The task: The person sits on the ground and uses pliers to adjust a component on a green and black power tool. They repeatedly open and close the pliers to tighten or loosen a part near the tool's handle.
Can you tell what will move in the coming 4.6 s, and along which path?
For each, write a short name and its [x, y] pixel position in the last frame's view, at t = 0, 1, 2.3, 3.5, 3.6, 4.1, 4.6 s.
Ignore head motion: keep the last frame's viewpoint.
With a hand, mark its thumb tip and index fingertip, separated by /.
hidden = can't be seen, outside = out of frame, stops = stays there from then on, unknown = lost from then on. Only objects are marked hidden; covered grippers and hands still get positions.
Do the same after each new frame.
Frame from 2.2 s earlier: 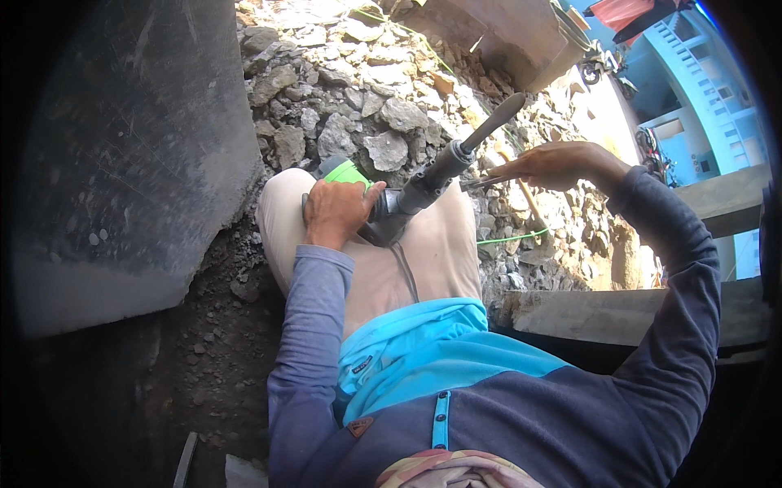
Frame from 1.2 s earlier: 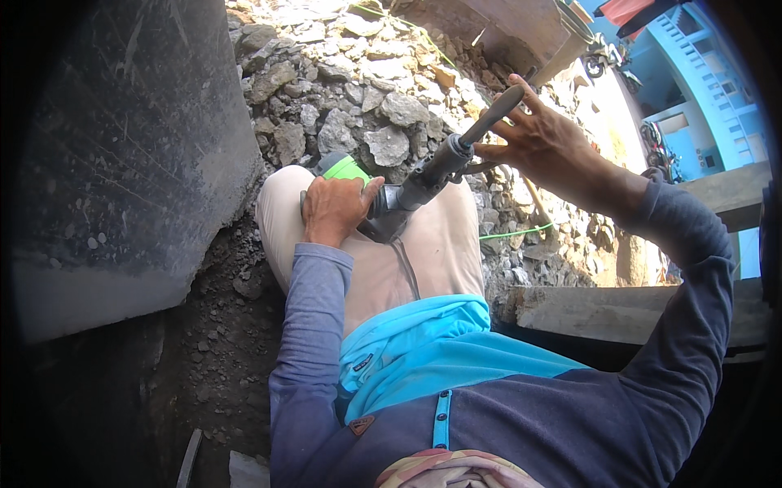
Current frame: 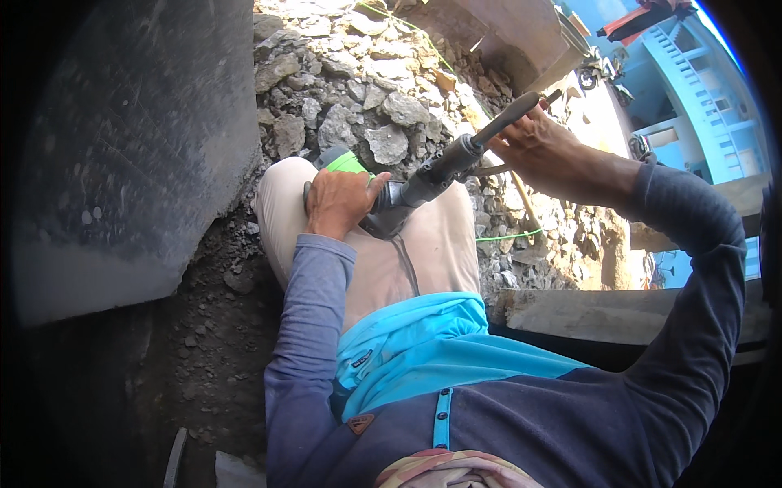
right hand: [512, 160]/[492, 137] [530, 164]/[517, 148] [515, 135]/[475, 122] [518, 167]/[508, 146] [519, 164]/[501, 145] [517, 151]/[487, 142] [516, 146]/[501, 126]

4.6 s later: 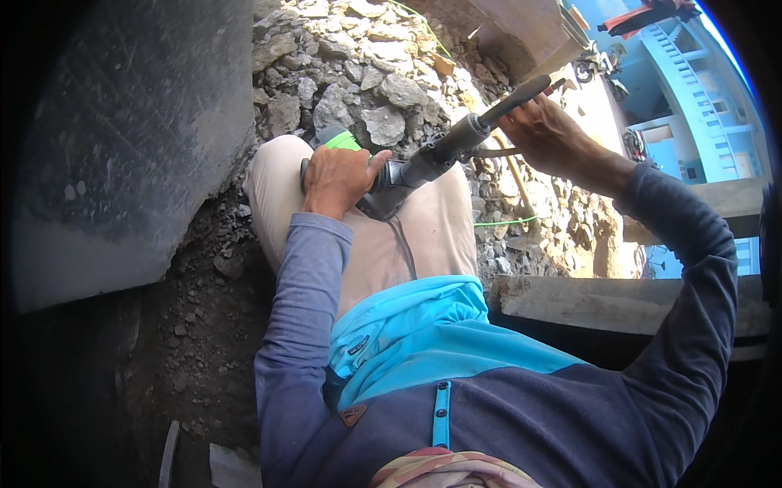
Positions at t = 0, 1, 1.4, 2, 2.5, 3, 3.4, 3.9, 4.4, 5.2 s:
right hand: [518, 128]/[503, 108] [519, 135]/[491, 114] [518, 139]/[506, 119] [520, 137]/[491, 114] [521, 141]/[492, 117] [523, 134]/[487, 115] [521, 126]/[482, 114] [523, 130]/[489, 118] [518, 131]/[490, 120] [518, 126]/[511, 117]

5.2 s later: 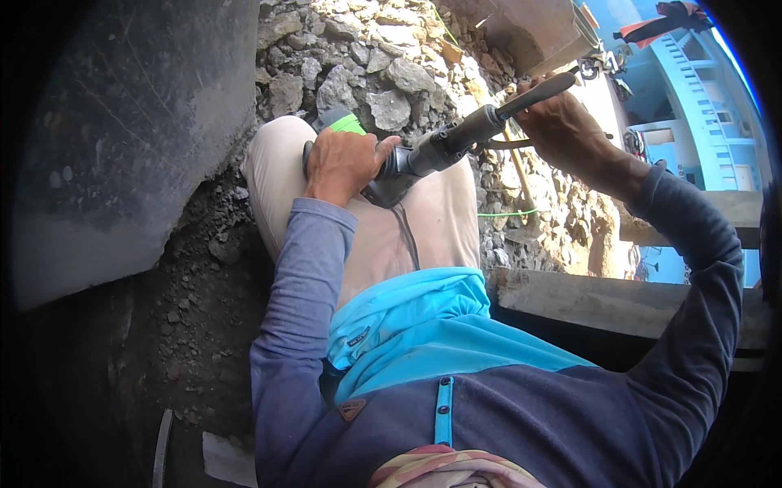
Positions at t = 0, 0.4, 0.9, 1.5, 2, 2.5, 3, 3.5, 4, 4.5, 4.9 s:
red-handled pliers: [508, 143] [509, 148] [512, 146] [512, 143] [515, 143] [515, 149] [518, 154] [519, 159] [516, 148] stops
right hand: [531, 121]/[525, 111] [537, 121]/[534, 120] [536, 131]/[523, 109] [542, 115]/[521, 100] [560, 116]/[542, 106] [558, 125]/[534, 111] [556, 142]/[537, 116] [546, 154]/[527, 125] [557, 135]/[522, 105] [556, 137]/[522, 106] [554, 130]/[521, 104]

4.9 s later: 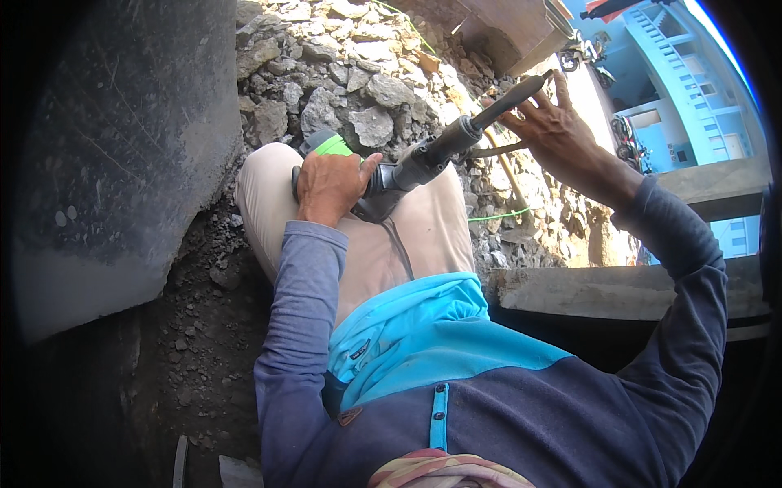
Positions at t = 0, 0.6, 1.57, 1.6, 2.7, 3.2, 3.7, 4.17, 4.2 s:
green and black demolition hammer with chisel: [395, 177] [394, 177] [397, 181] [398, 181] [391, 180] [385, 180] [361, 185] [334, 200] [333, 201]
red-handled pliers: [496, 149] [496, 148] [498, 150] [498, 149] [489, 174] [453, 226] stops
left hand: [381, 158]/[350, 176] [381, 158]/[350, 176] [382, 160]/[351, 178] [382, 160]/[352, 178] [375, 160]/[346, 178] [370, 191]/[336, 182] [355, 209]/[322, 188] [318, 223]/[295, 191] [318, 223]/[294, 191]
right hand: [532, 128]/[496, 106] [529, 129]/[491, 109] [527, 126]/[511, 110] [528, 125]/[510, 110] [525, 187]/[495, 170] [468, 251]/[444, 230] [462, 252]/[440, 234] [465, 243]/[439, 232] [465, 243]/[439, 232]

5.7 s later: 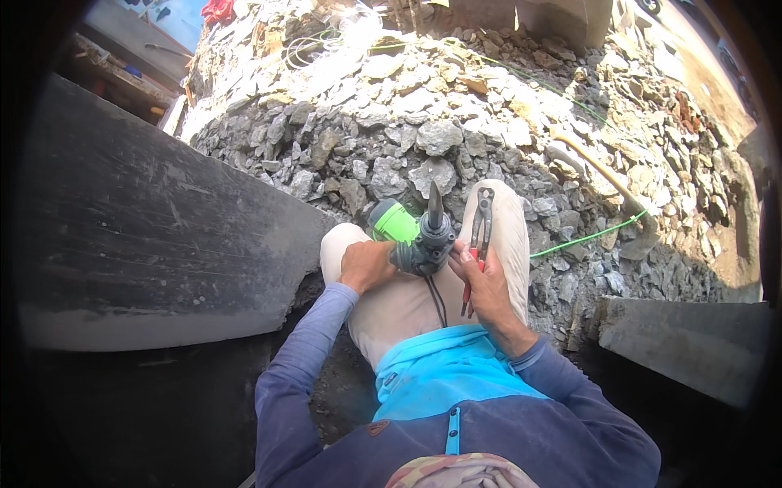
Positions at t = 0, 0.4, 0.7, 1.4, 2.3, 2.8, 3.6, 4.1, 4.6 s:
green and black demolition hammer with chisel: [422, 242] [391, 210] [401, 193] [403, 199] [457, 175] [456, 193] [469, 192] [473, 184] [476, 182]
red-handled pliers: [479, 244] [432, 182] [435, 149] [505, 247] [550, 253] [546, 267] [566, 236] [554, 174] [540, 144]
left hand: [389, 265]/[388, 254] [385, 252]/[376, 243] [405, 227]/[389, 226] [431, 220]/[428, 229] [509, 206]/[497, 205] [507, 218]/[499, 217] [511, 232]/[513, 232] [521, 232]/[522, 231] [523, 233]/[526, 232]
right hand: [464, 252]/[460, 245] [420, 200]/[416, 188] [424, 163]/[417, 156] [499, 265]/[494, 242] [540, 256]/[538, 256] [538, 266]/[533, 263] [559, 257]/[556, 218] [587, 176]/[550, 160] [558, 141]/[537, 130]

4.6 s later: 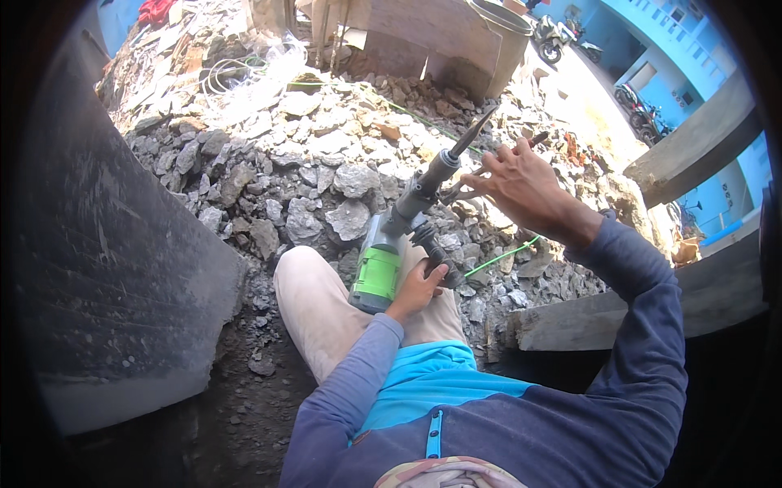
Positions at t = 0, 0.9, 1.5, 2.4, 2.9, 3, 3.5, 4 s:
red-handled pliers: [474, 187] [465, 183] [458, 187] [464, 243] [478, 209] [478, 203] [479, 194] [481, 187]
left hand: [446, 264]/[444, 263] [447, 264]/[448, 262] [447, 264]/[447, 261] [457, 248]/[470, 266] [469, 209]/[485, 222] [463, 203]/[479, 215] [465, 194]/[482, 202] [456, 189]/[487, 198]
right hand: [492, 184]/[470, 175] [486, 177]/[472, 171] [487, 169]/[463, 178] [517, 245]/[511, 229] [526, 178]/[529, 179] [521, 174]/[524, 176] [521, 165]/[519, 165] [526, 209]/[523, 138]

